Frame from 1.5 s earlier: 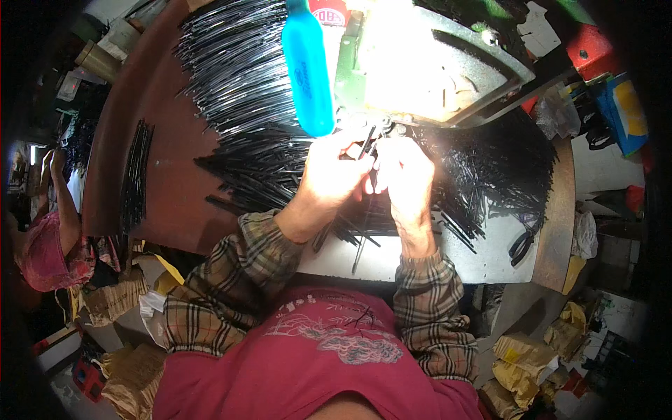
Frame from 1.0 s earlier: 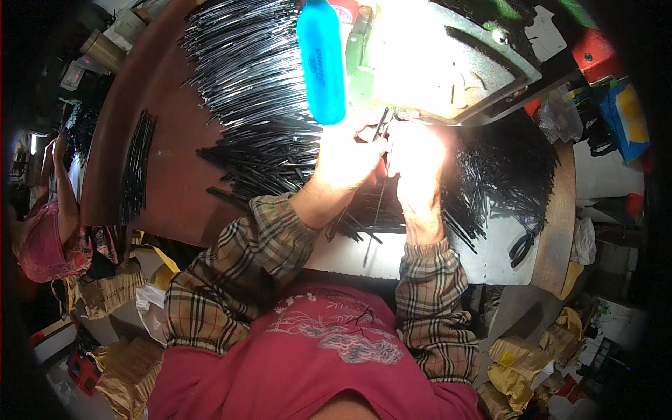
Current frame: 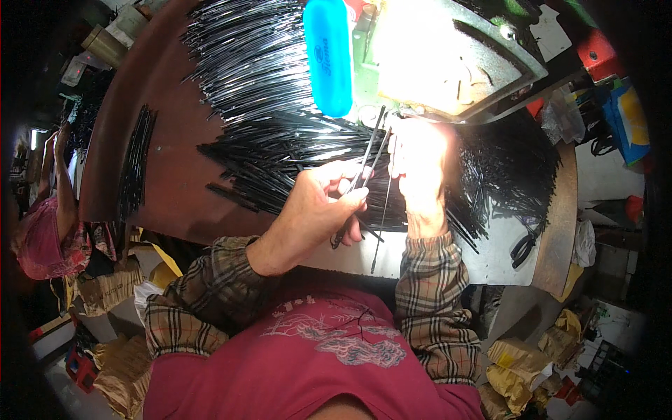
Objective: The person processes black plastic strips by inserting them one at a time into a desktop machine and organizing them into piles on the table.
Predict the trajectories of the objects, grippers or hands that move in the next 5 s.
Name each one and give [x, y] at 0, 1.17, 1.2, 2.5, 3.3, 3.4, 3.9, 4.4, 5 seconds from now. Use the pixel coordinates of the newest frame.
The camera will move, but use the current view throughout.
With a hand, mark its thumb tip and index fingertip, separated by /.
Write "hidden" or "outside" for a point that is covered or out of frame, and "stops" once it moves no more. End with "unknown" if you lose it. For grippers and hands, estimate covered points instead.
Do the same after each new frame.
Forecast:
black hinged strip assembly: [360, 181] [369, 173] [369, 174] [136, 163] hidden hidden hidden hidden hidden
thin black strip: [385, 204] [380, 189] [379, 190] hidden hidden hidden hidden hidden hidden
short black strip: hidden hidden hidden hidden [455, 226] [454, 226] [458, 224] [385, 208] [396, 179]
left hand: [372, 199]/[373, 183] [379, 183]/[386, 169] [381, 183]/[388, 170] [170, 155]/[166, 135] [332, 225]/[333, 197] [338, 227]/[343, 204] [376, 218]/[390, 208] [377, 203]/[371, 201] [320, 118]/[320, 115]
right hand: [405, 123]/[395, 133] [415, 130]/[397, 126] [418, 130]/[398, 127] [531, 397]/outside [459, 238]/[464, 238] [460, 235]/[464, 235] [460, 221]/[466, 221] [384, 214]/[387, 207] [381, 189]/[380, 181]

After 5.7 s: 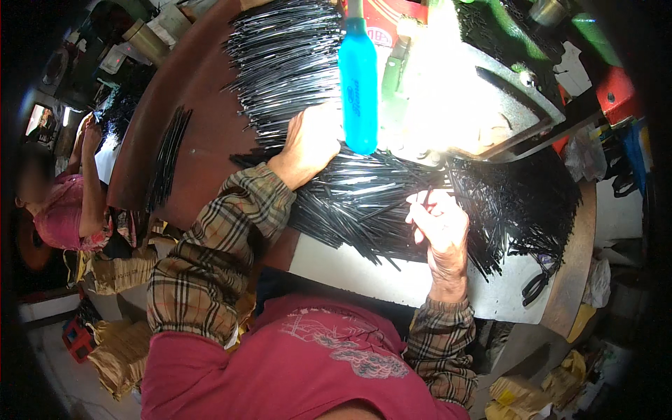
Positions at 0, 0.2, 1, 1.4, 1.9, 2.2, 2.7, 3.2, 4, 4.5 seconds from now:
short black strip: [423, 206] [423, 205] [430, 189] [429, 187] [426, 185] [426, 181] [427, 177] [423, 177] [429, 178] [435, 187]
black strip with metal tip: hidden hidden [395, 181] [385, 174] [384, 179] [385, 175] [389, 167] [398, 167] [401, 170] [401, 196]
left hand: [333, 136]/[343, 120] [339, 137]/[347, 125] [400, 184]/[400, 174] [391, 177]/[397, 166] [392, 179]/[394, 166] [395, 177]/[395, 164] [397, 172]/[410, 144] [394, 182]/[410, 146] [391, 183]/[415, 153] [390, 199]/[403, 179]
right hand: [414, 207]/[413, 200] [414, 206]/[410, 201] [422, 188]/[421, 191] [422, 183]/[418, 181] [419, 180]/[418, 181] [418, 175]/[417, 174] [430, 161]/[425, 170] [431, 161]/[426, 170] [430, 160]/[425, 167] [453, 169]/[449, 176]

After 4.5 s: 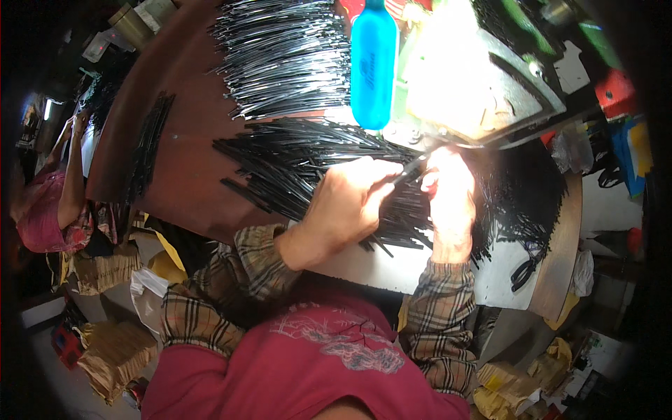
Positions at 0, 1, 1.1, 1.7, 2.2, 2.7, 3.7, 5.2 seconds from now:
short black strip: [428, 173] [421, 160] [420, 158] hidden hidden hidden hidden hidden
black strip with metal tip: [395, 182] [390, 153] [393, 151] [399, 133] [399, 134] [400, 133] [400, 133] [357, 225]
left hand: [383, 185]/[397, 165] [391, 153]/[393, 149] [396, 144]/[397, 141] [398, 128]/[399, 132] [399, 126]/[402, 130] [402, 129]/[396, 123] [402, 118]/[394, 131] [364, 198]/[376, 182]
right hand: [447, 156]/[442, 163] [444, 159]/[437, 158] [442, 157]/[435, 156] [442, 147]/[440, 138] [451, 145]/[447, 137] [445, 144]/[446, 137] [446, 146]/[442, 139] [504, 220]/[507, 216]

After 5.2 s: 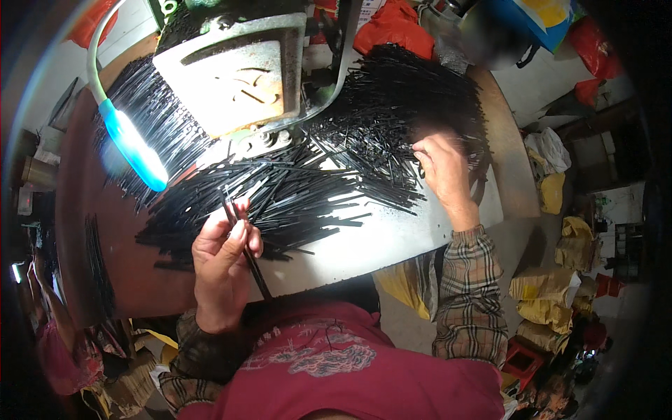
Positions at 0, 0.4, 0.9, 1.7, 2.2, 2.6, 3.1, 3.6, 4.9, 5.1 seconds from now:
black strip with metal tip: [247, 249] [246, 245] [255, 223] [254, 216] [257, 216] [260, 204] [258, 202] [261, 202] [257, 195] [257, 195]
thin black strip: hidden hidden [359, 133] [291, 221] [292, 222] [288, 219] [287, 216] [290, 219] [270, 208] [270, 210]
left hand: [237, 225]/[245, 203] [253, 217]/[253, 193] [265, 185]/[264, 163] [267, 180]/[265, 153] [267, 181]/[269, 156] [273, 169]/[274, 155] [271, 162]/[272, 158] [273, 165]/[273, 144] [269, 204]/[272, 192] [268, 204]/[271, 192]
right hand: [419, 153]/[420, 148] [416, 153]/[416, 148] [363, 135]/[358, 123] [270, 161]/[269, 161] [278, 162]/[274, 164] [275, 149]/[269, 153] [277, 142]/[268, 148] [279, 142]/[270, 154] [273, 146]/[268, 146] [272, 148]/[264, 148]

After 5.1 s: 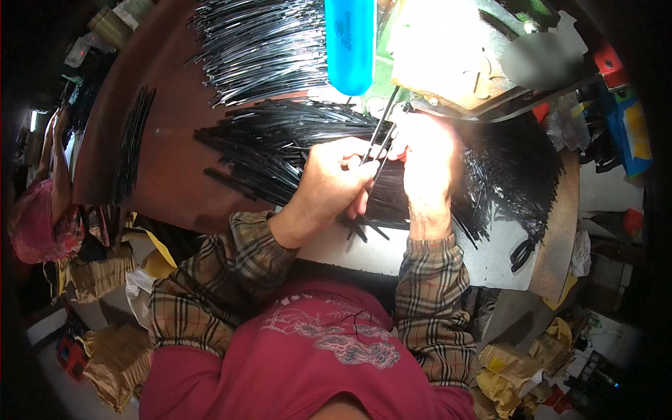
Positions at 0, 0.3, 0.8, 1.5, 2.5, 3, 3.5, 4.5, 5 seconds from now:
black strip with metal tip: [369, 157] [371, 164] [378, 159] [133, 125] hidden hidden hidden hidden hidden
thin black strip: [375, 178] [384, 191] [388, 181] [135, 126] hidden hidden hidden hidden hidden
short black strip: hidden hidden hidden [456, 219] [372, 192] [383, 195] [387, 201] [399, 188] [403, 143]
black strip with metal tip: hidden hidden hidden hidden hidden hidden hidden [279, 68] [354, 130]
left hand: [377, 172]/[382, 163] [386, 169]/[395, 162] [387, 170]/[393, 162] [124, 147]/[118, 139] [365, 191]/[358, 193] [354, 189]/[354, 192] [343, 156]/[343, 135] [284, 68]/[283, 64] [358, 132]/[366, 117]
right hand: [411, 125]/[401, 120] [422, 130]/[404, 123] [413, 127]/[401, 126] [463, 231]/[467, 232] [377, 203]/[379, 193] [389, 196]/[395, 186] [377, 208]/[375, 197] [391, 189]/[387, 183] [403, 140]/[398, 135]

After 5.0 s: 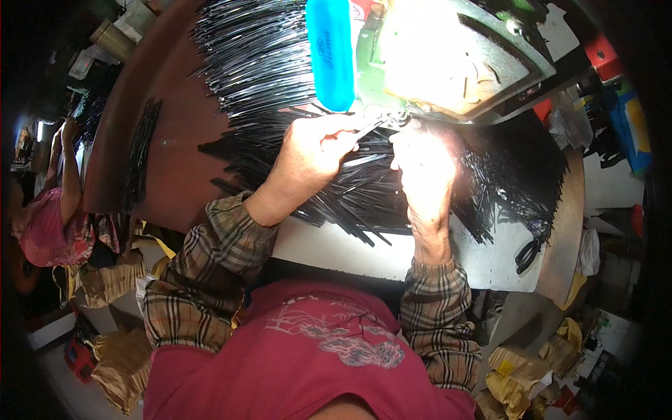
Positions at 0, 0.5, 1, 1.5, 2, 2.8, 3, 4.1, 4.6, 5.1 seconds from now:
short black strip: [402, 149] [406, 145] [409, 142] [412, 145] [412, 144] [397, 166] [387, 160] hidden hidden hidden
black strip with metal tip: [354, 138] [361, 142] [368, 135] [373, 134] [379, 138] [373, 133] [361, 132] [389, 117] stops
left hand: [357, 139]/[365, 125] [360, 145]/[370, 134] [376, 136]/[381, 118] [365, 147]/[388, 121] [366, 158]/[390, 124] [358, 142]/[389, 116] [359, 134]/[357, 135] [375, 111]/[380, 119] [387, 102]/[381, 118] [385, 100]/[377, 115]
right hand: [402, 146]/[397, 141] [406, 145]/[400, 142] [416, 127]/[409, 134] [419, 132]/[412, 139] [414, 135]/[409, 143] [420, 136]/[411, 143] [431, 145]/[417, 148] [435, 127]/[430, 123] [427, 129]/[428, 121] [425, 133]/[425, 125]

